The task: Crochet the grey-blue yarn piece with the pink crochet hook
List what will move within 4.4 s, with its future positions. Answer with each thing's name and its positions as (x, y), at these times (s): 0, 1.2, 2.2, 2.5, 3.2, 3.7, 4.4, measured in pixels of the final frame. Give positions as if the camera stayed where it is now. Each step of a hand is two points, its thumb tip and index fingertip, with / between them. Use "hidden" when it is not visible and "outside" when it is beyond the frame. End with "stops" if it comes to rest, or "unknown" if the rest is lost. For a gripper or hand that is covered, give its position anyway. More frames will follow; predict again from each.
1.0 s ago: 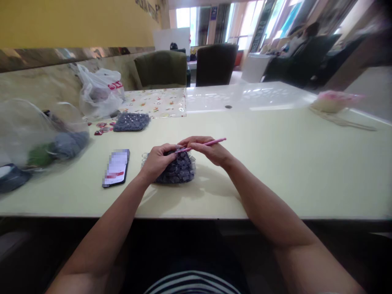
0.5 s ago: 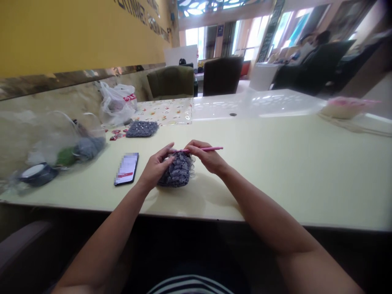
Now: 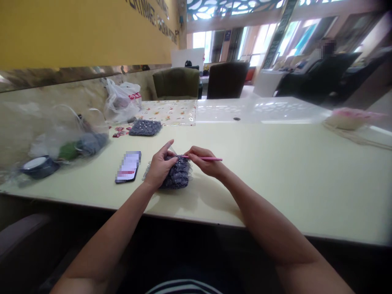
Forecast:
grey-blue crocheted piece: (176, 173) (166, 186) (172, 189) (172, 188) (156, 189) (167, 191) (172, 190)
pink crochet hook: (202, 158) (196, 171) (192, 174) (187, 178) (191, 178) (196, 169) (192, 167)
left hand: (180, 158)/(173, 140) (170, 167)/(169, 149) (182, 167)/(176, 150) (182, 167)/(185, 157) (162, 170)/(173, 158) (176, 174)/(182, 163) (179, 167)/(181, 175)
right hand: (189, 155)/(189, 161) (182, 168)/(179, 170) (180, 168)/(185, 171) (180, 167)/(184, 171) (179, 174)/(183, 178) (179, 166)/(183, 172) (181, 163)/(184, 167)

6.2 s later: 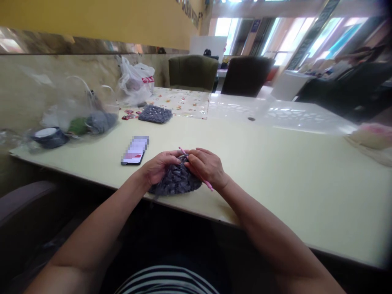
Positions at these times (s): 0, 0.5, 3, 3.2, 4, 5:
grey-blue crocheted piece: (176, 180) (166, 175) (217, 146) (217, 147) (217, 152) (209, 155)
pink crochet hook: (197, 170) (205, 162) (246, 133) (244, 133) (243, 132) (229, 140)
left hand: (182, 164)/(192, 154) (169, 161)/(178, 152) unknown
right hand: (186, 164)/(186, 164) (190, 161)/(184, 163) (236, 126)/(238, 135) (235, 126)/(236, 135) (234, 125)/(234, 135) (220, 133)/(220, 142)

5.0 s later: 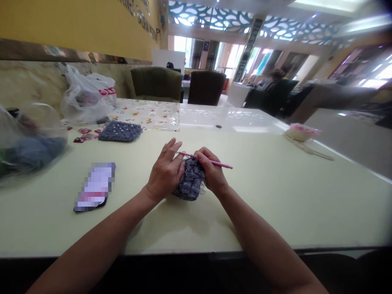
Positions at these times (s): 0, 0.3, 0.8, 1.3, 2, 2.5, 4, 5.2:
grey-blue crocheted piece: (190, 180) (184, 184) (178, 188) (172, 187) (166, 183) (164, 184) (172, 187) (170, 187)
pink crochet hook: (207, 160) (203, 164) (199, 173) (188, 178) (199, 175) (199, 175) (201, 170) (193, 178)
left hand: (184, 162)/(187, 155) (188, 162)/(189, 152) (185, 164)/(184, 148) (184, 166)/(184, 154) (172, 166)/(183, 154) (177, 167)/(184, 155) (178, 168)/(184, 154) (175, 168)/(183, 153)
right hand: (197, 154)/(199, 162) (192, 158)/(195, 166) (185, 167)/(188, 171) (182, 165)/(187, 171) (187, 170)/(190, 175) (186, 169)/(190, 176) (188, 166)/(183, 166) (181, 174)/(181, 172)

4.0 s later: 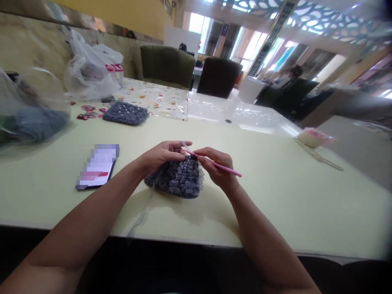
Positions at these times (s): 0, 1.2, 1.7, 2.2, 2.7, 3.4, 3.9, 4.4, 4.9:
pink crochet hook: (213, 163) (201, 170) (213, 163) (206, 164) (195, 173) (214, 170) (211, 166) (214, 164) (210, 168)
left hand: (187, 158)/(193, 144) (183, 157)/(192, 143) (181, 155)/(190, 139) (193, 157)/(188, 138) (193, 159)/(195, 142) (179, 156)/(193, 144) (191, 151)/(196, 158) (184, 157)/(191, 144) (183, 153)/(188, 136)
right hand: (199, 157)/(193, 156) (189, 164)/(190, 162) (200, 156)/(192, 157) (196, 155)/(195, 161) (190, 159)/(193, 167) (200, 161)/(202, 172) (199, 157)/(194, 157) (200, 158)/(192, 159) (196, 161)/(188, 160)

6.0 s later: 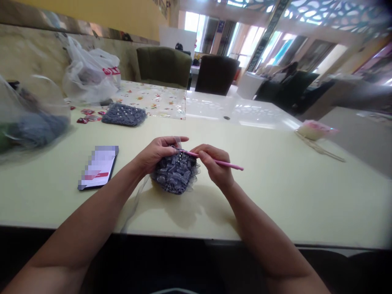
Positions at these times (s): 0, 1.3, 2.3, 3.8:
grey-blue crocheted piece: (175, 171) (174, 177) (176, 173) (185, 179)
pink crochet hook: (214, 161) (200, 173) (199, 153) (198, 165)
left hand: (180, 154)/(188, 140) (183, 155)/(189, 139) (182, 142)/(177, 152) (195, 167)/(190, 167)
right hand: (199, 153)/(192, 158) (188, 162)/(188, 164) (192, 151)/(186, 161) outside

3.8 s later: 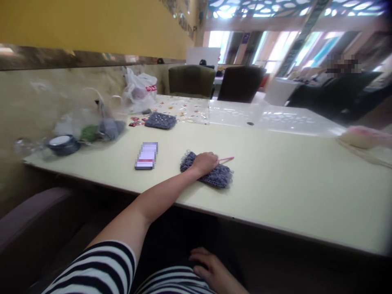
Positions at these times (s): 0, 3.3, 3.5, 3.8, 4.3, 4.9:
pink crochet hook: (222, 161) (224, 144) (231, 149) (234, 159) (236, 157) (237, 157)
left hand: (219, 161)/(215, 162) (216, 145)/(216, 152) (219, 150)/(218, 156) (219, 155)/(217, 159) (214, 146)/(217, 154) (214, 156)/(218, 145)
right hand: (195, 268)/(189, 267) (235, 165)/(233, 165) (226, 152)/(226, 150) (220, 152)/(220, 159) (223, 151)/(221, 155) (225, 151)/(220, 157)

